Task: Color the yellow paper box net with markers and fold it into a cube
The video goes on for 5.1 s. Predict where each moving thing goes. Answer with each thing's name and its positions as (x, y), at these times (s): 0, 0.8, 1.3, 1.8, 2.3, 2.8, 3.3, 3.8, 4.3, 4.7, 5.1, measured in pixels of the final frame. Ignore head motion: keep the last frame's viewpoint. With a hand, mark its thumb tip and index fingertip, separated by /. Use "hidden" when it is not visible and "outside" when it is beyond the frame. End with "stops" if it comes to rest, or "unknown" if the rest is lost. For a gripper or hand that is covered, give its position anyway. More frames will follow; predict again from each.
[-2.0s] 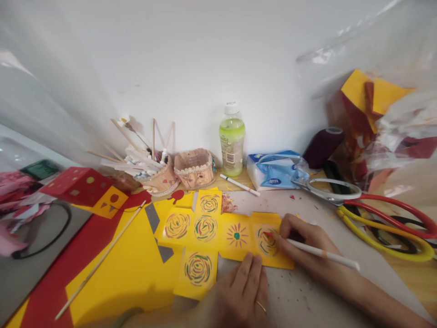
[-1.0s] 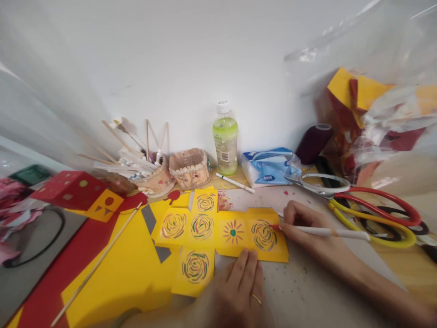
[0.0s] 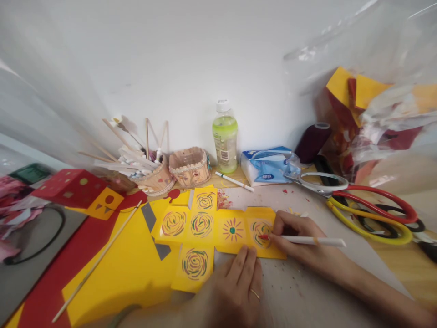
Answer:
white marker with orange band: (304, 240) (302, 239) (303, 238) (303, 239) (306, 240) (316, 232) (312, 226) (305, 227) (307, 228) (310, 228) (311, 228)
right hand: (267, 232)/(281, 240) (267, 231)/(283, 240) (269, 234)/(284, 241) (270, 236)/(284, 243) (273, 238)/(288, 243) (278, 227)/(295, 233) (275, 219)/(292, 226) (272, 220)/(288, 227) (273, 220)/(289, 227) (276, 221)/(293, 229) (276, 222)/(294, 230)

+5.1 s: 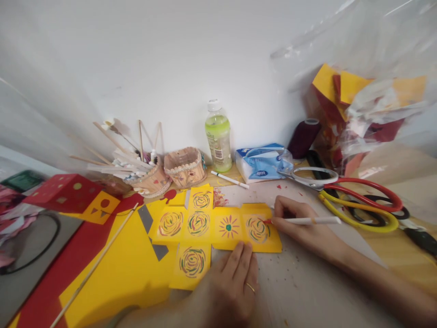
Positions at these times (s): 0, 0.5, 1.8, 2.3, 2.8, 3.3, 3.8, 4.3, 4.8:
white marker with orange band: (302, 220) (304, 221) (302, 233) (316, 206) (323, 205) (317, 211) (310, 203) (301, 205) (298, 207)
left hand: (256, 282)/(257, 258) (255, 281)/(256, 258) (255, 282)/(256, 257) (251, 279)/(255, 256) outside/(285, 319) outside/(274, 319) (283, 297)/(278, 273) (275, 274)/(269, 251) (269, 272)/(265, 260)
right hand: (270, 217)/(287, 223) (271, 218)/(288, 223) (270, 234)/(285, 237) (283, 196)/(290, 201) (291, 196)/(293, 205) (296, 198)/(300, 215) (285, 197)/(284, 202) (271, 204)/(277, 209) (271, 206)/(281, 213)

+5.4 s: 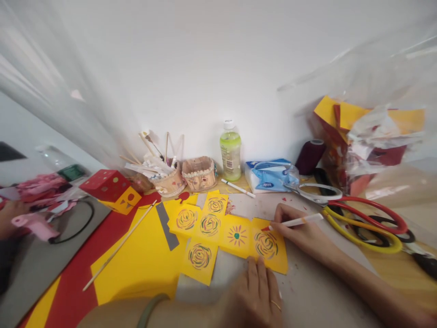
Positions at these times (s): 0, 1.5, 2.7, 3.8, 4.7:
white marker with orange band: (294, 222) (296, 223) (298, 223) (303, 224) (303, 224)
left hand: (279, 288)/(271, 271) (280, 291)/(273, 272) (281, 294)/(273, 272) (282, 296)/(275, 273) (283, 298)/(275, 273)
right hand: (271, 223)/(284, 229) (276, 225)/(287, 229) (279, 226)/(289, 230) (282, 227)/(293, 231) (283, 228)/(294, 231)

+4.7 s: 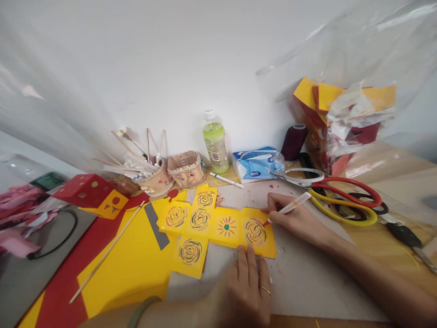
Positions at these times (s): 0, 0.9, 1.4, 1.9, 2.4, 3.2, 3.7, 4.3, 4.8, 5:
white marker with orange band: hidden hidden hidden hidden hidden hidden hidden hidden (224, 223) (233, 211)
white marker cap: hidden (272, 281) (266, 272) (226, 214) (226, 214) (233, 225) (246, 247) (242, 234) (236, 191) (235, 183)
left hand: (272, 280)/(263, 258) (272, 282)/(263, 259) (265, 269)/(260, 254) (228, 213)/(231, 212) (228, 214)/(233, 209) (235, 225)/(237, 221) (250, 246)/(247, 257) (252, 231)/(248, 235) (150, 186)/(158, 184) (132, 179)/(141, 173)

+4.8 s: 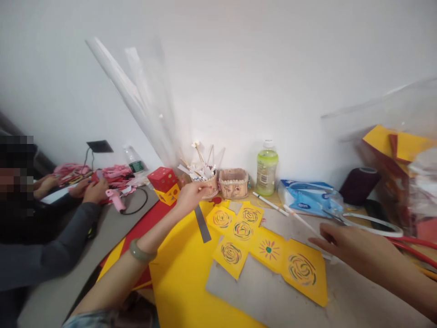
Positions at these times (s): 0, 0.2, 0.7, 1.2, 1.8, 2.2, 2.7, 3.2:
white marker with green band: hidden hidden hidden (199, 174) (304, 214) (365, 245) (313, 231) (195, 173)
left hand: (207, 189)/(211, 189) (194, 180)/(200, 177) (195, 177)/(199, 176) (204, 174)/(204, 174) (264, 212)/(264, 209) (304, 247)/(299, 234) (269, 230)/(271, 234) (186, 167)/(189, 166)

